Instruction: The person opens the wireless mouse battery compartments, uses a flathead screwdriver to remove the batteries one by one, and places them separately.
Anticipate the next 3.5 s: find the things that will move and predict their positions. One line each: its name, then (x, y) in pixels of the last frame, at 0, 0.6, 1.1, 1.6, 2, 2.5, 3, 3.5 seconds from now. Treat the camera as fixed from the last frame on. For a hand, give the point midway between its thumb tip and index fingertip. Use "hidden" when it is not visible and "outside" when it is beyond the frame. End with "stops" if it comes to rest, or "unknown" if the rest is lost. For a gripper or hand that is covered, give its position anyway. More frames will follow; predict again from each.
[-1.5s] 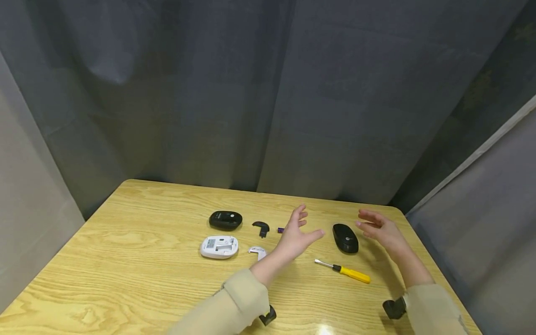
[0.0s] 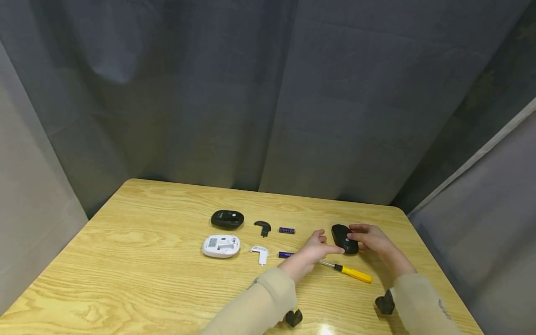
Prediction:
black wireless mouse: (344, 239) (338, 242) (336, 236) (334, 227) (332, 222) (328, 214) (322, 208) hidden
left hand: (339, 237) (338, 238) (336, 233) (333, 225) (331, 220) (328, 211) (321, 203) unknown
right hand: (354, 229) (347, 230) (345, 226) (345, 217) (343, 212) (341, 205) (336, 201) unknown

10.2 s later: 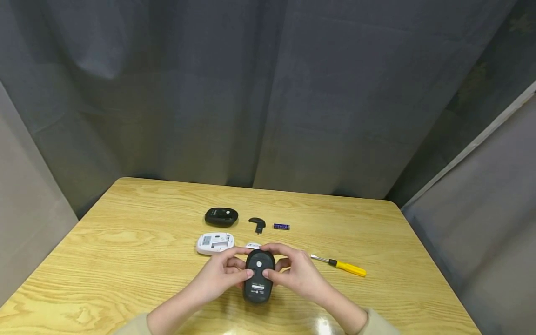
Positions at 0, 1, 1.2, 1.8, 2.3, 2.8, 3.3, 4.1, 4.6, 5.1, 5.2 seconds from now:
black wireless mouse: (258, 276) (256, 276) (255, 277) (252, 281) (242, 277) (224, 269) (212, 263) (210, 262) (212, 262) stops
black battery cover: (264, 256) (263, 253) (263, 253) (266, 244) (269, 245) (262, 259) (255, 274) (255, 279) stops
blue AA battery: hidden hidden hidden (261, 275) (249, 271) (231, 262) (218, 256) (217, 256) (218, 255) (221, 256) (223, 257)
left hand: (262, 258) (260, 259) (259, 260) (257, 263) (246, 260) (227, 253) (214, 248) (213, 247) (214, 247) stops
right hand: (269, 258) (267, 254) (267, 253) (274, 240) (278, 242) (270, 256) (265, 270) (265, 275) (266, 276) (268, 269) (268, 267)

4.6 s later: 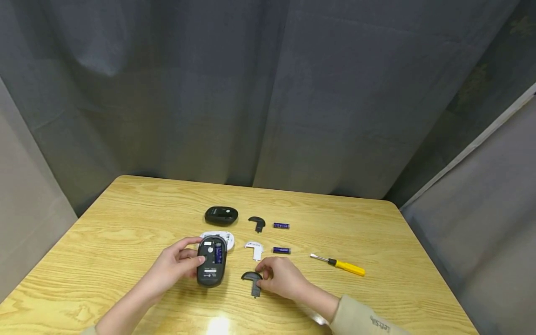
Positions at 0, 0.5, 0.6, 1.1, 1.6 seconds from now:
black wireless mouse: (212, 261) (214, 261) (215, 262) (222, 265) hidden
blue AA battery: (219, 254) (221, 255) (223, 255) (229, 258) hidden
left hand: (214, 246) (217, 245) (218, 246) (225, 248) unknown
right hand: (265, 275) (268, 268) (267, 266) (267, 256) unknown

